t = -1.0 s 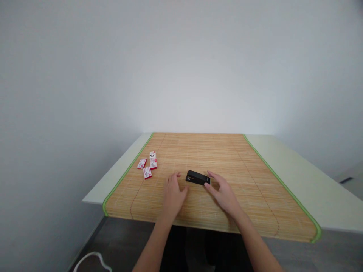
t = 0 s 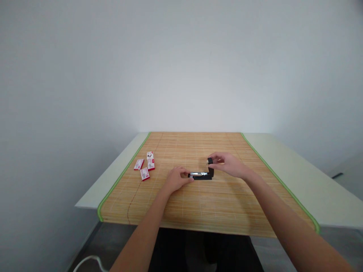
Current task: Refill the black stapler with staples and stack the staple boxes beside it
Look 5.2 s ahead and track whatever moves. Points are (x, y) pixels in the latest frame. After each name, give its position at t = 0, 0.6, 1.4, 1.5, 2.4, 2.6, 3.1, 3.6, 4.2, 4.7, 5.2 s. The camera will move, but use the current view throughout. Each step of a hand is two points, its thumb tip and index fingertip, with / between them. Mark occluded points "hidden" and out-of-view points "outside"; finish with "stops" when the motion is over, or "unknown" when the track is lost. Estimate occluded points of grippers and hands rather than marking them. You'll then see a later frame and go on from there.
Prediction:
black stapler: (204, 175) (211, 173) stops
red and white staple box: (151, 164) (151, 164) (151, 164) (151, 164) (151, 164) (151, 164) (165, 168) (193, 195) (208, 193) (209, 192) (210, 191)
red and white staple box: (145, 174) (145, 174) (145, 174) (145, 174) (158, 181) (143, 176) stops
left hand: (193, 180)/(191, 175) (193, 179)/(192, 174) (193, 176)/(192, 170) (191, 178)/(189, 168) (158, 186)/(157, 179) (149, 178)/(141, 175) (167, 170)/(162, 167) (190, 202)/(191, 190) (208, 203)/(206, 189) (210, 202)/(207, 188) (203, 197)/(198, 186)
right hand: (211, 167)/(209, 162) (233, 175)/(231, 169) (232, 172)/(230, 165) (236, 171)/(235, 163) (240, 194)/(236, 190) (239, 193)/(235, 189) (238, 194)/(235, 190) (229, 204)/(222, 194) (226, 213)/(213, 196) (228, 205)/(216, 196) (218, 196)/(214, 188)

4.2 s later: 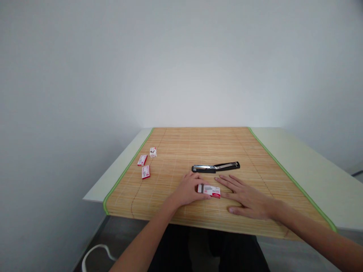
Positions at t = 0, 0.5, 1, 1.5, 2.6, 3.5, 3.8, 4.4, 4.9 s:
strip of silver staples: hidden hidden hidden hidden hidden (200, 182) (200, 179) (199, 165) (199, 170)
left hand: (212, 200)/(210, 186) (214, 199)/(211, 185) (206, 194)/(202, 183) (199, 186)/(206, 188) (206, 184)/(204, 185) (200, 182)/(200, 180) (199, 181)/(200, 177) (197, 175)/(196, 166) (197, 178)/(197, 171)
right hand: (231, 211)/(217, 193) (233, 204)/(220, 193) (222, 193)/(218, 185) (223, 193)/(218, 184) (214, 195)/(211, 177) (206, 190)/(201, 178) (204, 181)/(202, 178) (201, 166)/(202, 165) (201, 172)/(200, 170)

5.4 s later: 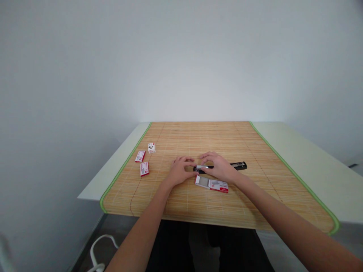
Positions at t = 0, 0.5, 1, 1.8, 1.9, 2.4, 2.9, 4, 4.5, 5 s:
black stapler: (217, 168) (218, 168) (218, 168) (218, 169) (215, 169) (204, 167) (208, 166) stops
left hand: (198, 173)/(198, 167) (198, 173)/(197, 167) (198, 173)/(197, 167) (199, 174)/(197, 168) (199, 174)/(197, 168) (199, 174)/(197, 168) (200, 172)/(197, 166) (199, 189)/(199, 179) (206, 190)/(204, 181) (203, 188)/(203, 181)
right hand: (202, 169)/(202, 167) (204, 169)/(203, 167) (206, 169)/(204, 169) (238, 165)/(233, 157) (230, 163)/(225, 156) (201, 170)/(200, 168) (214, 171)/(211, 165) (221, 189)/(218, 182) (215, 190)/(213, 183) (220, 173)/(221, 164)

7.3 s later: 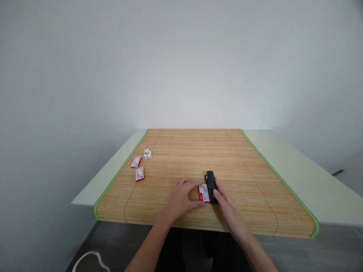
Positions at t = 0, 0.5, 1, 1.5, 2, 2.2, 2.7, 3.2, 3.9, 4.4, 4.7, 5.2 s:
red and white staple box: (204, 193) (207, 202) stops
red and white staple box: (140, 174) (140, 174) (151, 180) (163, 185) (204, 192) (206, 193) (207, 193) (208, 200) stops
red and white staple box: (136, 162) (136, 162) (136, 162) (136, 162) (136, 162) (136, 162) (136, 162) (137, 162) (157, 179) (198, 189) (204, 191) (205, 189)
left hand: (205, 206)/(204, 184) (161, 182)/(161, 169) (158, 183)/(150, 174) (165, 192)/(164, 177) (205, 203)/(205, 183) (207, 205)/(206, 184) (209, 209)/(207, 183) (142, 166)/(137, 161) (159, 189)/(160, 171) (204, 201)/(202, 180) (209, 205)/(208, 183) (211, 209)/(204, 177)
right hand: (217, 191)/(217, 178) (234, 184)/(233, 172) (229, 186)/(228, 174) (224, 191)/(222, 178) (222, 193)/(218, 180) (221, 196)/(215, 184) (220, 197)/(213, 187) (221, 194)/(214, 186) (222, 194)/(215, 186) (222, 194)/(215, 186) (221, 195)/(214, 186) (220, 196)/(214, 186)

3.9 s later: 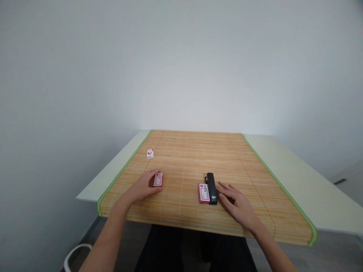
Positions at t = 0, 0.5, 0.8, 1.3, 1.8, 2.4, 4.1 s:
red and white staple box: (158, 179) (198, 189) (203, 192) (204, 191) (204, 191) (204, 191) hidden
small white patterned staple box: (150, 153) (150, 153) (150, 153) (150, 153) (156, 158) (161, 162) hidden
left hand: (160, 188)/(161, 172) (203, 202)/(202, 181) (207, 205)/(207, 185) (209, 210)/(203, 179) unknown
right hand: (220, 196)/(214, 188) (221, 196)/(214, 188) (219, 197)/(213, 188) (218, 198)/(213, 188) (221, 193)/(215, 183) (220, 194)/(213, 190) (216, 183)/(215, 174)

